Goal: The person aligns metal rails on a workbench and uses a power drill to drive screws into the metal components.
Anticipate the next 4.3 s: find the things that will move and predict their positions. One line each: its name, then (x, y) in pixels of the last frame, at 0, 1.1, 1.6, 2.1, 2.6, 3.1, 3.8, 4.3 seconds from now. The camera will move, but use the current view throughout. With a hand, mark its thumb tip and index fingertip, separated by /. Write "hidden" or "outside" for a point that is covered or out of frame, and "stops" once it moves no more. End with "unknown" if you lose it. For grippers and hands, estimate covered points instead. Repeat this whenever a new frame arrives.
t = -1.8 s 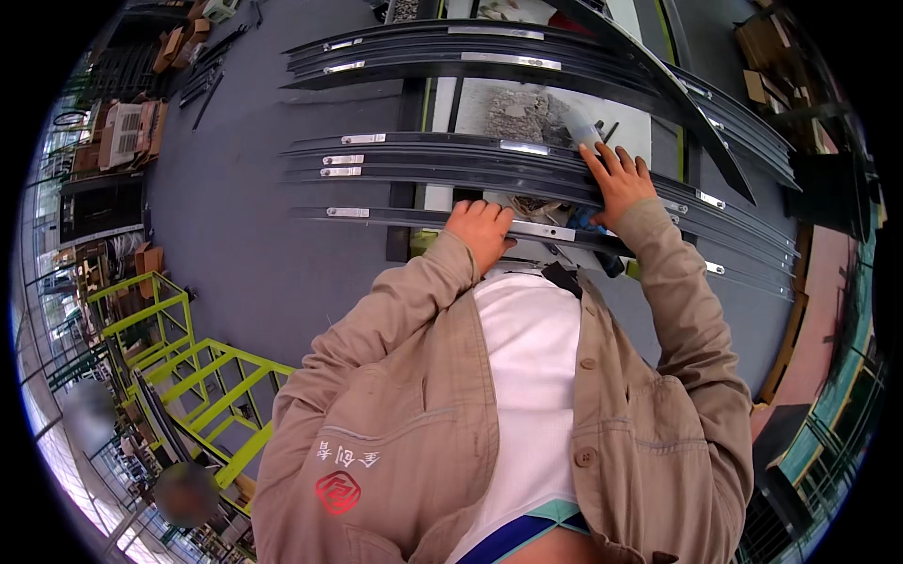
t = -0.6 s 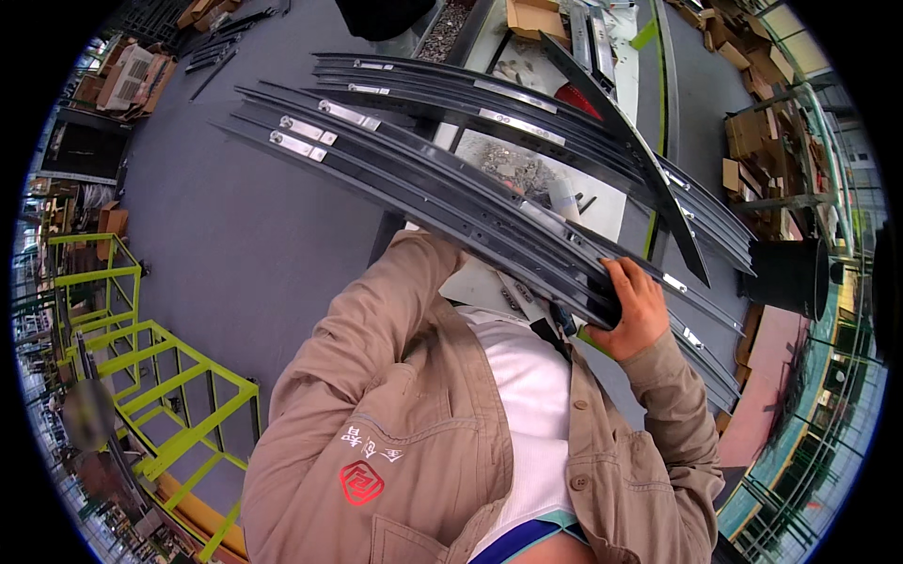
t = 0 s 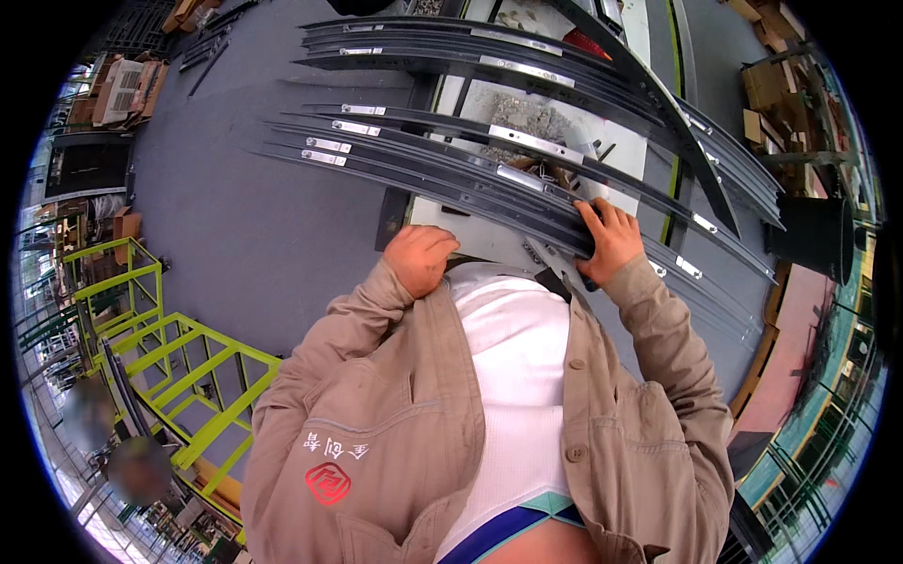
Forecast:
dark metal rail without centre plate: (494, 211) (501, 223) (503, 223) (496, 221) (493, 225) (481, 227) (493, 231) (493, 231)
left hand: (444, 253)/(458, 243) (335, 182)/(326, 184) (326, 178)/(306, 171) (278, 181)/(272, 178) (312, 186)/(306, 180) (300, 187)/(297, 178) (299, 190)/(296, 181) (285, 189)/(279, 181)
right hand: (583, 261)/(580, 202) (676, 277)/(685, 282) (710, 289)/(718, 296) (713, 286)/(720, 293) (676, 277)/(680, 284) (638, 266)/(643, 263) (745, 312)/(749, 311) (751, 313)/(751, 311)

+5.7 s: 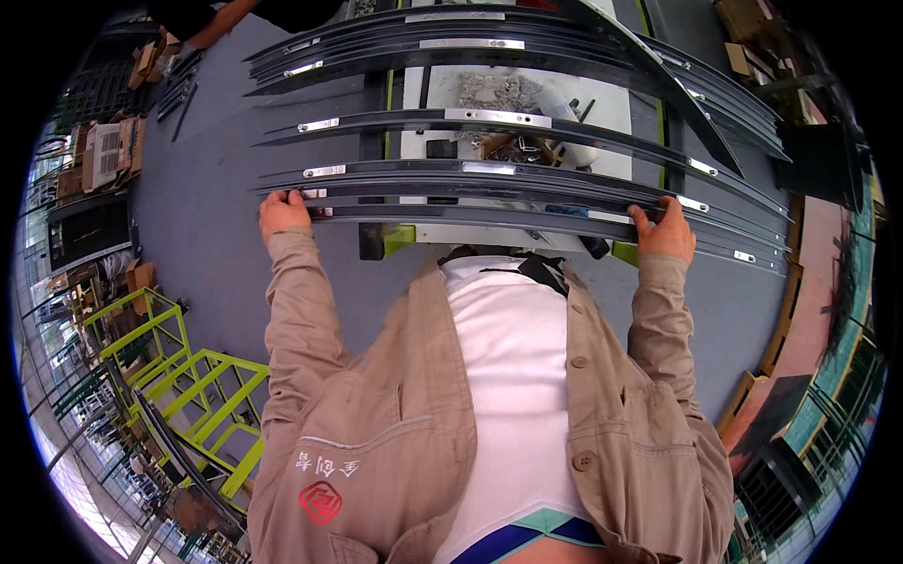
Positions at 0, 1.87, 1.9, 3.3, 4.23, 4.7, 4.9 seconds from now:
left hand: (293, 190)/(283, 194) (295, 227)/(293, 215) (295, 227)/(293, 215) (305, 224)/(303, 213) (300, 220)/(299, 209) stops
right hand: (637, 208)/(659, 203) (654, 244)/(657, 235) (654, 244)/(657, 235) (654, 244)/(662, 236) (653, 239)/(656, 228) stops

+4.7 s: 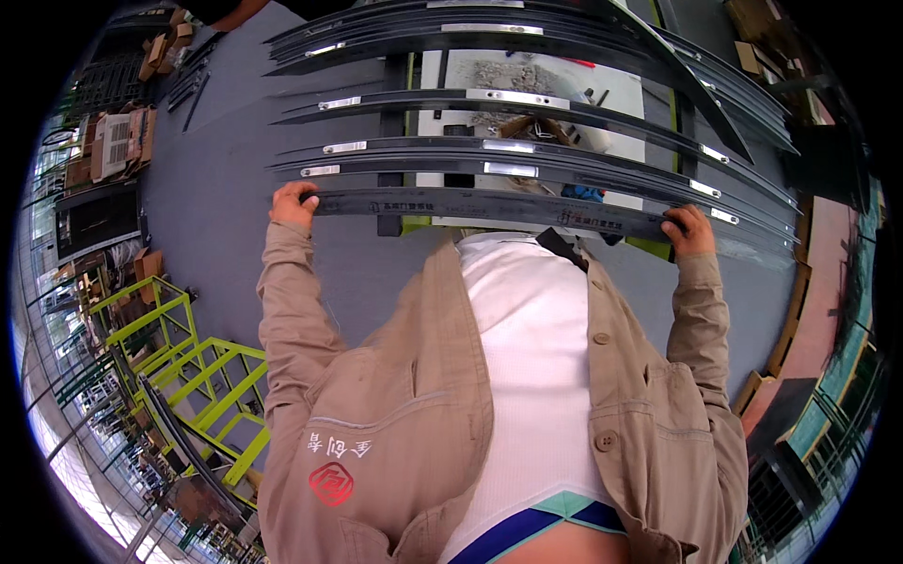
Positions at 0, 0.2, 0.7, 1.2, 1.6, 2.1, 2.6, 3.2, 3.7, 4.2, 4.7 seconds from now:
dark metal rail with silver centre plate: (509, 147) (509, 147) (509, 147) (509, 147) (509, 147) (509, 147) (510, 147) (502, 145) (513, 145) (509, 123) (514, 119)
left hand: (315, 201)/(314, 189) (313, 201)/(313, 187) (312, 200)/(311, 187) (312, 206)/(309, 196) (313, 219)/(310, 208) (371, 186)/(374, 175) (469, 199)/(467, 172) (481, 196)/(476, 174) (464, 175)/(462, 153) (451, 169)/(455, 158) (446, 168)/(443, 158)
right hand: (665, 226)/(669, 216) (665, 227)/(670, 216) (665, 225)/(669, 213) (665, 235)/(672, 228) (665, 247)/(672, 238) (615, 190)/(619, 179) (598, 170)/(601, 167) (609, 152)/(612, 152) (601, 162)/(604, 149) (604, 153)/(604, 141) (604, 148)/(602, 138)

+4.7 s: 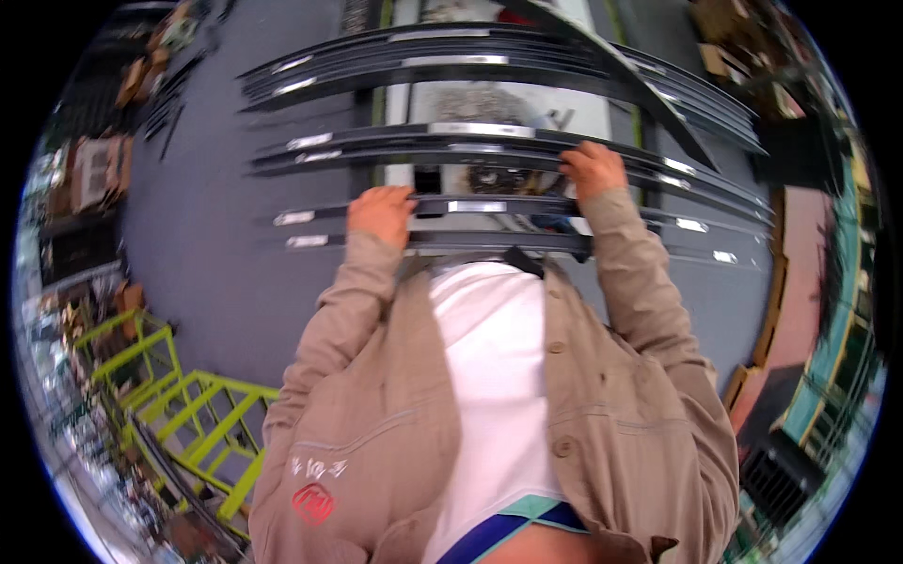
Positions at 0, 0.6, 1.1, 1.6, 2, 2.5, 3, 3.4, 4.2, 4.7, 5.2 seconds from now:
dark metal rail without centre plate: (477, 240) (477, 240) (477, 240) (477, 240) (477, 240) (477, 240) (477, 240) (477, 240) (475, 241) (507, 236) (532, 235)
left hand: (413, 203)/(410, 193) (404, 205)/(402, 194) (405, 215)/(399, 192) (394, 213)/(399, 176) (395, 215)/(399, 174) (397, 220)/(399, 179) (404, 207)/(401, 189) (399, 192)/(392, 173) (269, 243)/(262, 241) (259, 238)/(267, 238) (218, 256)/(226, 247)
right hand: (566, 170)/(564, 160) (585, 224)/(592, 194) (603, 230)/(608, 198) (609, 223)/(616, 193) (614, 223)/(618, 194) (613, 223)/(619, 195) (607, 229)/(613, 205) (569, 260)/(564, 237) (677, 244)/(690, 243) (690, 242)/(700, 241) (704, 243)/(710, 240)

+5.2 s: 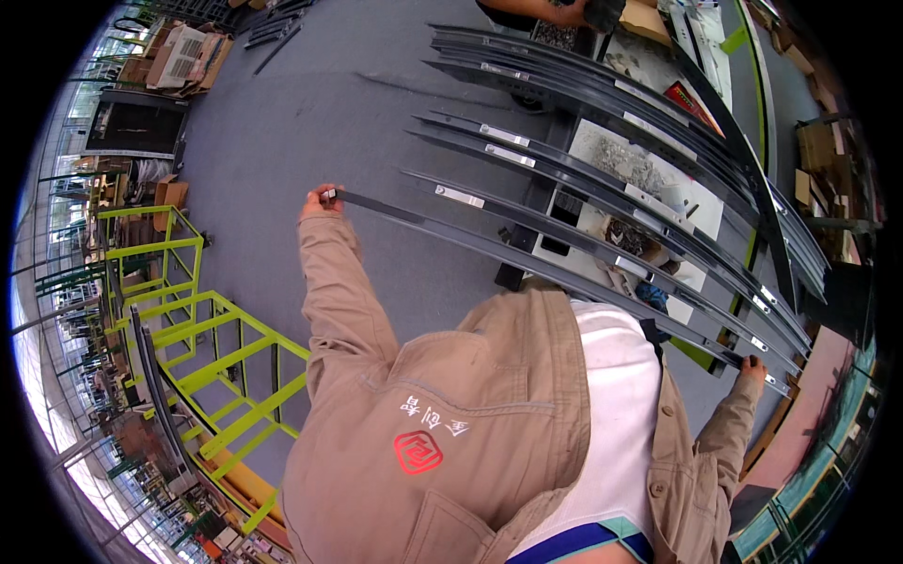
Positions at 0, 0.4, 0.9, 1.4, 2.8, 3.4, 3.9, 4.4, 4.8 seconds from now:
dark metal rail without centre plate: (607, 295) (597, 296) (589, 297) (534, 245) (534, 245) (534, 245) (516, 254) (593, 284) (609, 290)
flat dark strip with silver latch: (395, 213) (382, 212) (309, 189) (311, 146) (665, 303) (660, 290) (624, 285) (714, 324) (725, 341)
left hand: (306, 193)/(320, 188) (314, 192)/(319, 193) (254, 198)/(261, 197) (305, 130)/(322, 123) (666, 326)/(644, 309) (665, 308)/(646, 308) (632, 294)/(616, 292) (714, 338)/(703, 336) (728, 345)/(718, 346)
right hand: (747, 357)/(751, 355) (738, 354)/(741, 350) (734, 356)/(738, 355) (689, 288)/(685, 265) (748, 392)/(748, 386) (785, 374)/(778, 368) (776, 380)/(765, 369) (775, 381)/(765, 366) (780, 369)/(773, 365)

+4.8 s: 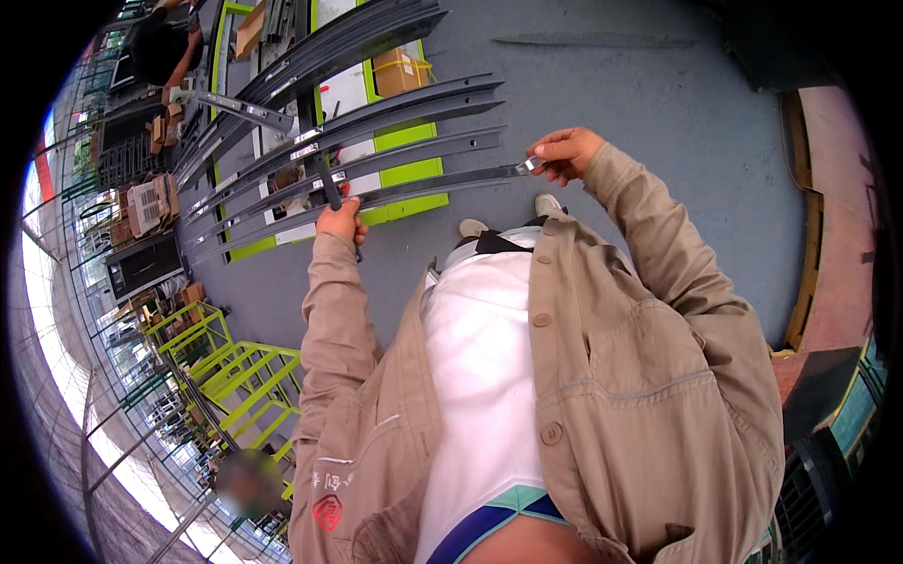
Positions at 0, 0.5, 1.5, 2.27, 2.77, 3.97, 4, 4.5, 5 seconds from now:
dark metal rail without centre plate: (299, 220) (301, 217) (306, 198) (306, 198) (306, 198) (306, 198) (306, 198) (306, 198) hidden
flat dark strip with silver latch: (334, 199) (370, 186) (410, 202) (350, 328) (334, 382) (312, 303) (311, 303) hidden hidden
flat dark strip with silver latch: (459, 179) (501, 174) (568, 100) (338, 283) (309, 254) hidden hidden hidden hidden
left hand: (354, 196)/(352, 203) (392, 188)/(389, 191) (425, 192)/(438, 187) (337, 325)/(342, 306) (323, 373)/(328, 361) (308, 300)/(320, 290) (309, 299)/(321, 289) (314, 317)/(327, 312) (297, 348)/(305, 329)
right hand: (535, 149)/(529, 152) (587, 124)/(572, 106) (632, 127)/(631, 118) (361, 292)/(365, 285) (326, 256)/(334, 256) (323, 312)/(337, 313) (323, 313)/(338, 314) (313, 198)/(323, 187) (304, 336)/(306, 334)

